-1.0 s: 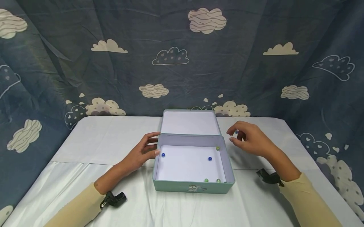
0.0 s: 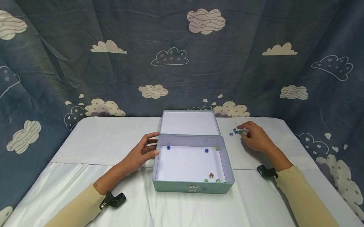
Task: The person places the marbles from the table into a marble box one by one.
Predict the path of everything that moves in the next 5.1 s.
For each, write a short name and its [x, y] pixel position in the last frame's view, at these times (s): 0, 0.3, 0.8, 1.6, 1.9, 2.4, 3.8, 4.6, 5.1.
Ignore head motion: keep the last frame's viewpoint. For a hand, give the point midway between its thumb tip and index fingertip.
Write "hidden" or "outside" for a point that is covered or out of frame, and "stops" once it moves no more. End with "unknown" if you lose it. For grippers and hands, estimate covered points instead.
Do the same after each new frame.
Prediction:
green glass marble: [240, 132] [240, 133] [241, 137] [234, 134] [229, 136] [223, 141] [213, 147] stops
right hand: [244, 131] [245, 134] [245, 136] [238, 135] [232, 136] [226, 141] [236, 132] [241, 134] [241, 135]

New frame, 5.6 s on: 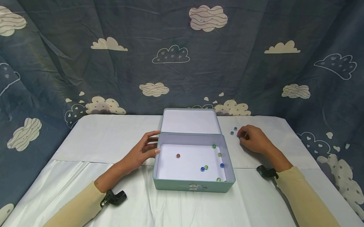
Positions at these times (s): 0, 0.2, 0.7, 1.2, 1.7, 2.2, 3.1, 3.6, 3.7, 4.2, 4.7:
light blue glass marble: [239, 137] [239, 138] [236, 136] [227, 142] [216, 151] [208, 161] [206, 168] stops
right hand: [243, 137] [243, 138] [240, 137] [230, 142] [220, 152] [213, 161] [225, 141] [236, 129] [237, 129] [236, 134] [238, 138]

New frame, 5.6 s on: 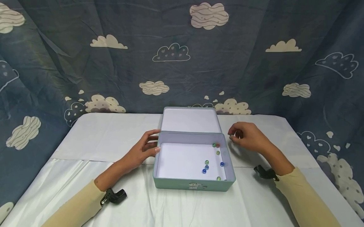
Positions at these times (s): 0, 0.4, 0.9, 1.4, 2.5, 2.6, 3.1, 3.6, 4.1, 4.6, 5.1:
light blue glass marble: [231, 136] [225, 138] [214, 153] [206, 167] [208, 172] stops
blue glass marble: [236, 128] [236, 128] [236, 128] [236, 128] [236, 128] [236, 128] [236, 128] [236, 128] [237, 132] [238, 136] [234, 136]
right hand: [235, 136] [230, 139] [218, 155] [210, 168] [217, 151] [221, 146] [234, 129] [238, 128] [239, 133] stops

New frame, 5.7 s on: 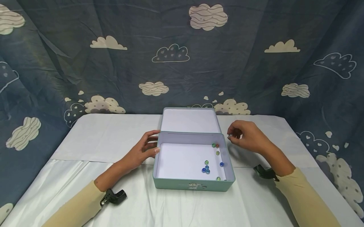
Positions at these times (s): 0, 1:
blue glass marble: [229, 136] [212, 148]
right hand: [233, 136] [216, 150]

